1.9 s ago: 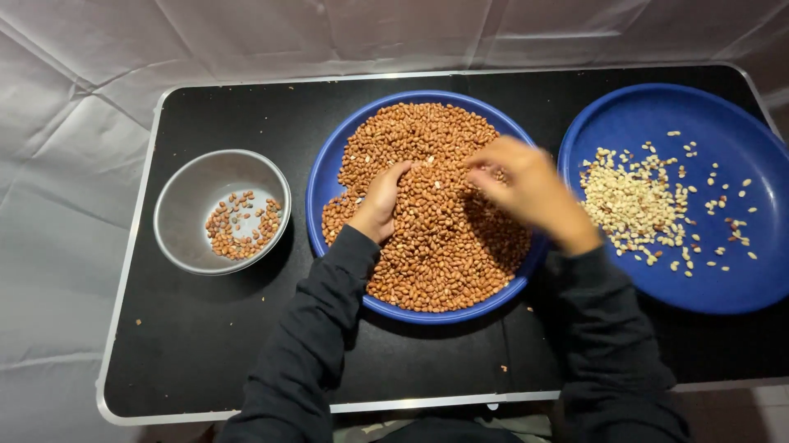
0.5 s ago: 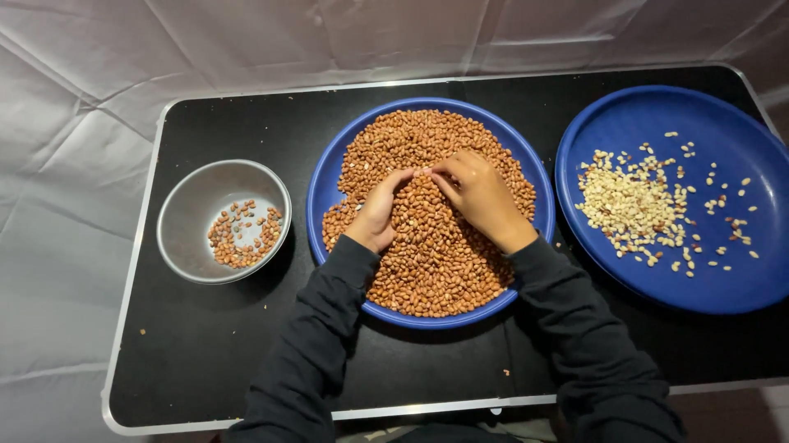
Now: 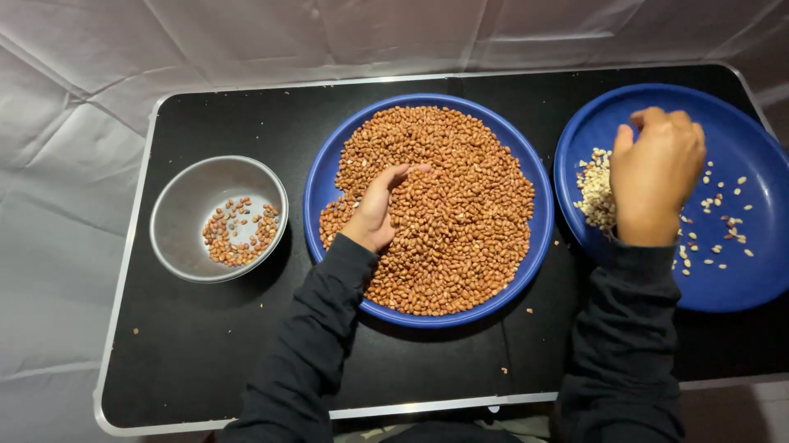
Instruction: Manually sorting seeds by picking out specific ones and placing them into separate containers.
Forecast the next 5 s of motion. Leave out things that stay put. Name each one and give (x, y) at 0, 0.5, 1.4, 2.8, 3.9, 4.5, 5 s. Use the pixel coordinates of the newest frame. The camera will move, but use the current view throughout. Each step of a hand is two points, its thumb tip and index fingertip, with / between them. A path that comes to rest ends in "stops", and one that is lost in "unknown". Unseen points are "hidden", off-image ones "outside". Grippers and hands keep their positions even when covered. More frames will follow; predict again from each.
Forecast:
right hand: (629, 129)/(637, 120) (408, 228)/(410, 223) (455, 222)/(455, 215) (545, 178)/(542, 174) (454, 204)/(450, 197) (426, 212)/(419, 197) (425, 210)/(426, 201)

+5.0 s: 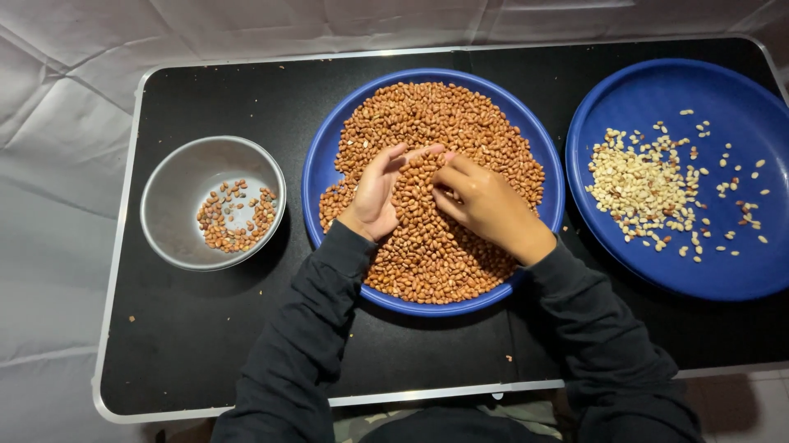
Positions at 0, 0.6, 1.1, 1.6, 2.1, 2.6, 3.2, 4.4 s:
handful of brown peanuts: (415, 182) (415, 178) (419, 165) (422, 163) (422, 164) hidden hidden hidden
left hand: (400, 145)/(441, 146) (394, 142)/(434, 140) (393, 142)/(428, 141) (392, 143)/(430, 136) (380, 140)/(430, 131) (426, 152)/(445, 138) (365, 140)/(366, 174) (413, 180)/(411, 172)
right hand: (431, 195)/(433, 185) (455, 175)/(438, 171) (406, 200)/(399, 183) (407, 202)/(404, 192) (409, 207)/(410, 198) (471, 154)/(457, 158) (478, 161)/(461, 135) (566, 171)/(561, 161)

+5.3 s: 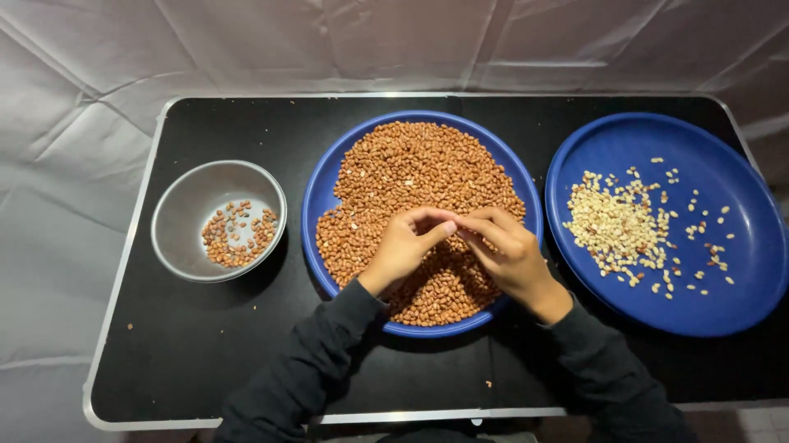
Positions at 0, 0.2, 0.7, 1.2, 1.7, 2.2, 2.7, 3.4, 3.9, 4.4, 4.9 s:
pale split peanut: (354, 225) (354, 225) (354, 225) (354, 225) (354, 225) (354, 225) (354, 225) (354, 225) (376, 224) (399, 222) (424, 220)
left hand: (456, 223)/(457, 211) (452, 220)/(451, 205) (407, 189)/(405, 176) (430, 188)/(429, 184) (435, 184)/(441, 175) (408, 183)/(404, 175) (404, 177)/(394, 182) (226, 176)/(225, 190) (329, 234)/(325, 236) (325, 236)/(323, 242) (413, 212)/(421, 200)
right hand: (460, 234)/(454, 223) (458, 224)/(452, 216) (606, 152)/(625, 124) (464, 190)/(460, 171) (493, 175)/(486, 170) (586, 187)/(604, 162) (544, 200)/(555, 170) (467, 225)/(465, 196) (356, 226)/(356, 220) (351, 227)/(350, 223) (431, 219)/(413, 203)

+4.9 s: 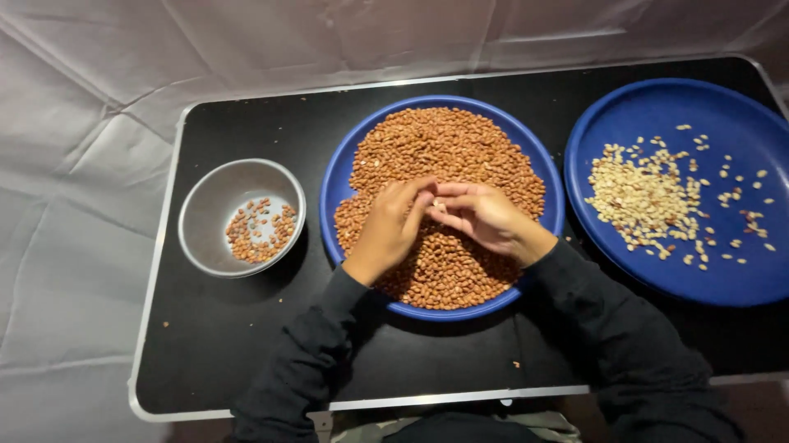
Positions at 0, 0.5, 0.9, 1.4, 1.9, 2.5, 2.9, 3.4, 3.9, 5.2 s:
left hand: (429, 196)/(436, 184) (364, 181)/(367, 170) (373, 167)/(371, 170) (479, 208)/(485, 199) (392, 180)/(389, 176) (430, 187)/(423, 190) (410, 165)/(415, 158) (396, 174)/(392, 170) (478, 211)/(483, 203) (378, 163)/(379, 166)
right hand: (447, 203)/(429, 189) (626, 187)/(603, 179) (674, 180)/(653, 169) (541, 182)/(515, 168) (666, 169)/(671, 136) (562, 192)/(555, 169) (557, 200)/(540, 172) (628, 188)/(635, 160) (501, 207)/(485, 194) (621, 174)/(626, 160)

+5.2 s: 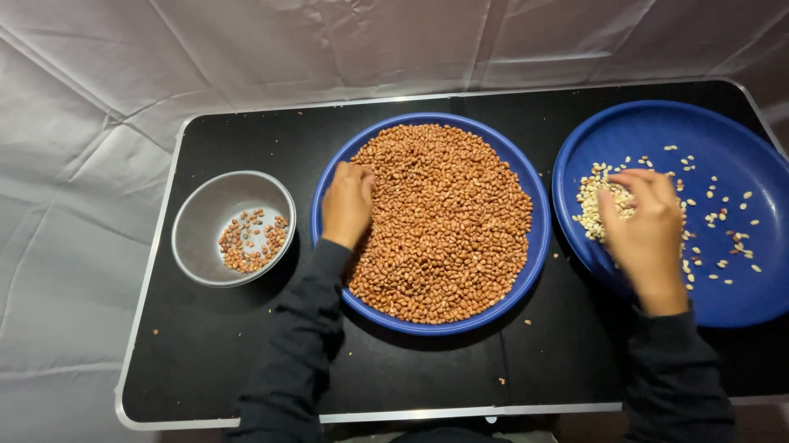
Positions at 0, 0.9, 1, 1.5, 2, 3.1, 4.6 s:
left hand: (369, 176)/(371, 179) (375, 159)/(373, 159) (378, 158)/(375, 155) (427, 179)/(427, 181) (470, 212)/(467, 211) (394, 160)/(392, 158) (399, 151)/(405, 147)
right hand: (604, 193)/(609, 179) (614, 194)/(610, 171) (607, 204)/(600, 184) (543, 213)/(530, 197) (535, 216)/(529, 208) (639, 252)/(637, 239) (626, 253)/(627, 241)

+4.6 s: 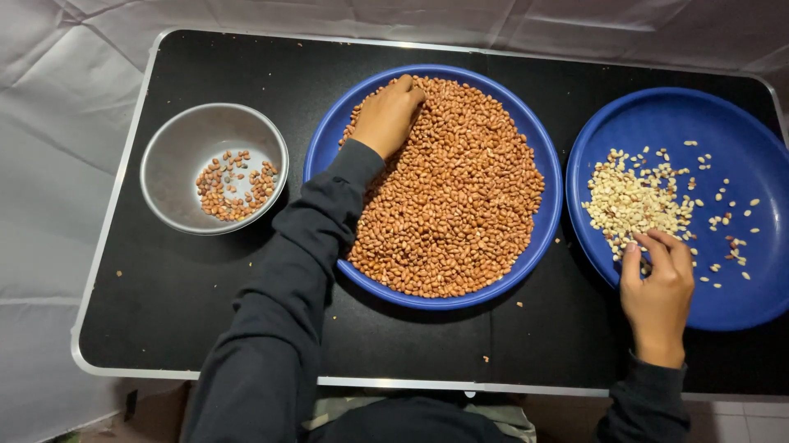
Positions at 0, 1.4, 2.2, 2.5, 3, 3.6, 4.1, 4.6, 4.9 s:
handful of brown peanuts: hidden hidden hidden hidden hidden (429, 123) (428, 118) (433, 104) hidden
left hand: (411, 106)/(418, 102) (358, 148)/(345, 141) (447, 187)/(470, 175) (418, 228)/(445, 209) (445, 106)/(445, 101) (427, 91)/(444, 106) (430, 68)/(457, 79) (419, 71)/(454, 78) (418, 73)/(453, 79)
right hand: (635, 248)/(638, 235) (632, 247)/(634, 235) (633, 249)/(632, 238) (632, 238)/(630, 228) (455, 153)/(461, 104) (449, 130)/(432, 92) (446, 110)/(442, 104) (433, 115)/(429, 102) (430, 120)/(433, 108)

